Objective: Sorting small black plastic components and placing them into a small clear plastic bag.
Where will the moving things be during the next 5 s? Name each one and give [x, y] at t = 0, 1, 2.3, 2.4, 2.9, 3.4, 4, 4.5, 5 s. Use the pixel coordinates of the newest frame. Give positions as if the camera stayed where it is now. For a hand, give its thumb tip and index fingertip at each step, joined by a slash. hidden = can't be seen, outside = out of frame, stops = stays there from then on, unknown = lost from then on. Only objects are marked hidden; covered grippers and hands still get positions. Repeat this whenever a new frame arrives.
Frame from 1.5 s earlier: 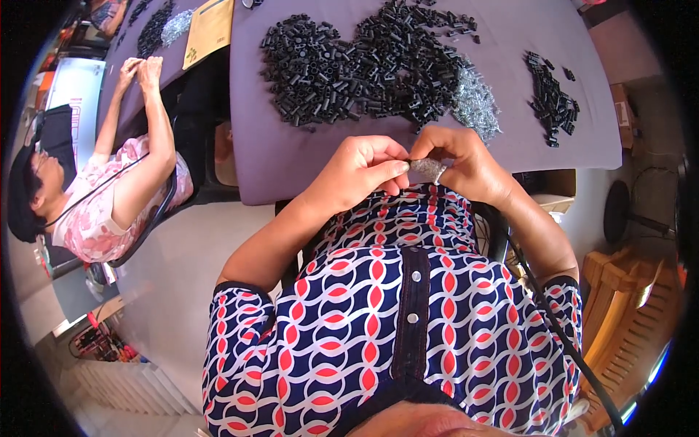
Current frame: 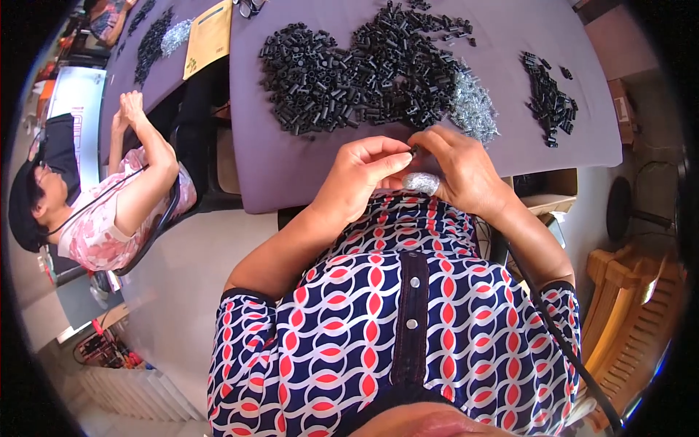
small black plastic component: [414, 151] [438, 171] hidden hidden hidden hidden hidden hidden hidden
small black plastic component: hidden hidden hidden [417, 155] [411, 152] [427, 147] [395, 152] [408, 163] [375, 202]
left hand: [403, 155]/[409, 154] [428, 164]/[442, 168] [406, 158]/[407, 147] [394, 153]/[393, 141] [408, 160]/[407, 146] [422, 153]/[427, 143] [385, 151]/[398, 151] [398, 162]/[407, 160] [361, 192]/[373, 194]
right hand: [409, 180]/[416, 148] [425, 188]/[429, 158] [471, 158]/[454, 132] [459, 163]/[441, 139] [465, 143]/[445, 120] [482, 153]/[465, 131] [457, 139]/[445, 126] [419, 173]/[419, 160] [374, 197]/[375, 178]

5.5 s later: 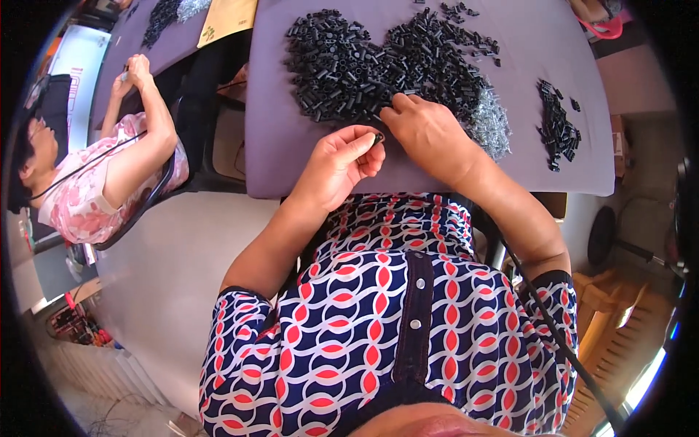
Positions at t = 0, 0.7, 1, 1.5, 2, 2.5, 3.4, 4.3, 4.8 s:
small black plastic component: [378, 138] [450, 149] [458, 155] [438, 154] [456, 145] [482, 155] hidden hidden hidden
small black plastic component: hidden hidden hidden hidden hidden hidden [518, 141] [453, 138] [463, 139]
left hand: [367, 135]/[377, 136] [438, 146]/[446, 147] [446, 152]/[452, 154] [432, 155]/[434, 153] [452, 150]/[452, 144] [474, 142]/[482, 155] [506, 155]/[511, 141] [445, 149]/[453, 128] [460, 145]/[462, 138]
right hand: [399, 131]/[395, 123] [463, 157]/[462, 146] [473, 170]/[471, 154] [459, 173]/[442, 142] [470, 169]/[471, 135] [475, 166]/[489, 148] [572, 140]/[581, 112] [513, 163]/[507, 135] [528, 164]/[526, 138]

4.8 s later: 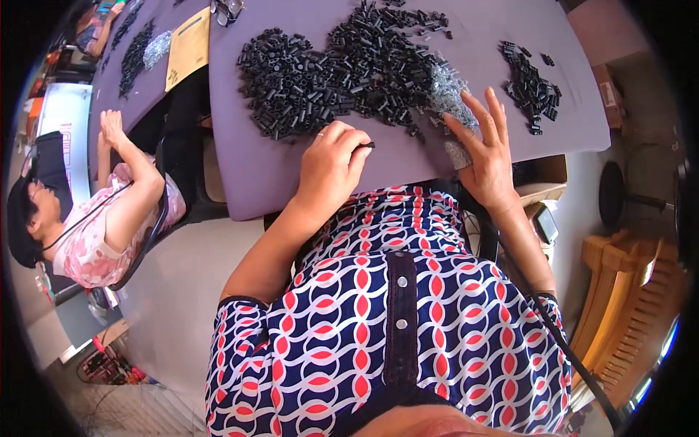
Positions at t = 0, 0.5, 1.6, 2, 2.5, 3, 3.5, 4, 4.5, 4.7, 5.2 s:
small black plastic component: [367, 144] [370, 144] [371, 149] [363, 146] [375, 155] [394, 161] [393, 168] [360, 168] [357, 168] [359, 169] [391, 169]
left hand: [365, 150]/[365, 143] [368, 147]/[366, 140] [369, 153]/[368, 147] [363, 153]/[360, 146] [367, 158]/[373, 154] [389, 166]/[390, 162] [385, 173]/[390, 167] [352, 168]/[362, 168] [346, 167]/[357, 166] [347, 167]/[358, 166] [382, 169]/[388, 168]
right hand: [458, 149]/[445, 120] [453, 151]/[436, 126] [452, 159]/[441, 132] [455, 152]/[441, 130] [429, 153]/[420, 140] [418, 167]/[413, 150] [404, 177]/[404, 163] [411, 158]/[405, 141] [415, 163]/[399, 144] [416, 164]/[397, 144] [401, 179]/[398, 163]

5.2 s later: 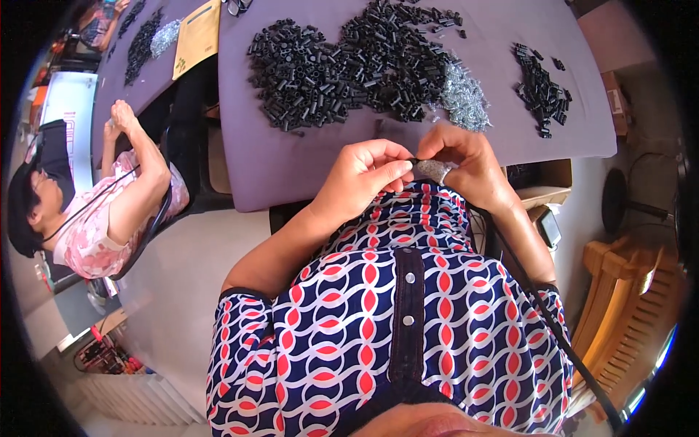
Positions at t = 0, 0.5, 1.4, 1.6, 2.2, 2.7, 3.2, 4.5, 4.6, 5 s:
small black plastic component: [413, 162] [415, 157] [446, 155] [450, 161] [456, 161] [463, 161] [466, 164] hidden hidden hidden
small black plastic component: hidden hidden hidden hidden hidden hidden hidden hidden [410, 112] [417, 128]
left hand: [404, 161]/[410, 161] [405, 159]/[410, 160] [428, 147]/[440, 150] [440, 158]/[452, 161] [446, 157]/[459, 160] [452, 157]/[464, 159] [457, 157]/[469, 160] [414, 116]/[413, 106] [411, 115]/[410, 104] [413, 129]/[415, 120]
right hand: [422, 173]/[421, 157] [420, 173]/[412, 144] [441, 167]/[454, 148] [441, 175]/[454, 152] [443, 184]/[454, 147] [454, 180]/[458, 137] [461, 178]/[461, 145] [576, 118]/[582, 86] [575, 115]/[582, 82] [524, 137]/[512, 103]

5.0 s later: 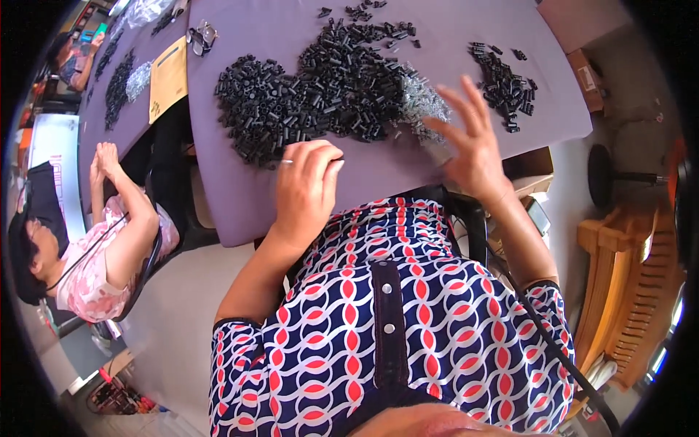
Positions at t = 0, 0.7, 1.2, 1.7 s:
small black plastic component: [339, 160] [324, 169] [324, 172] hidden
left hand: [336, 161]/[335, 153] [323, 173]/[320, 166] [325, 175]/[320, 170] [331, 168]/[331, 157]
right hand: [456, 143]/[432, 115] [397, 158]/[378, 138] [413, 169]/[393, 150] [406, 162]/[397, 153]

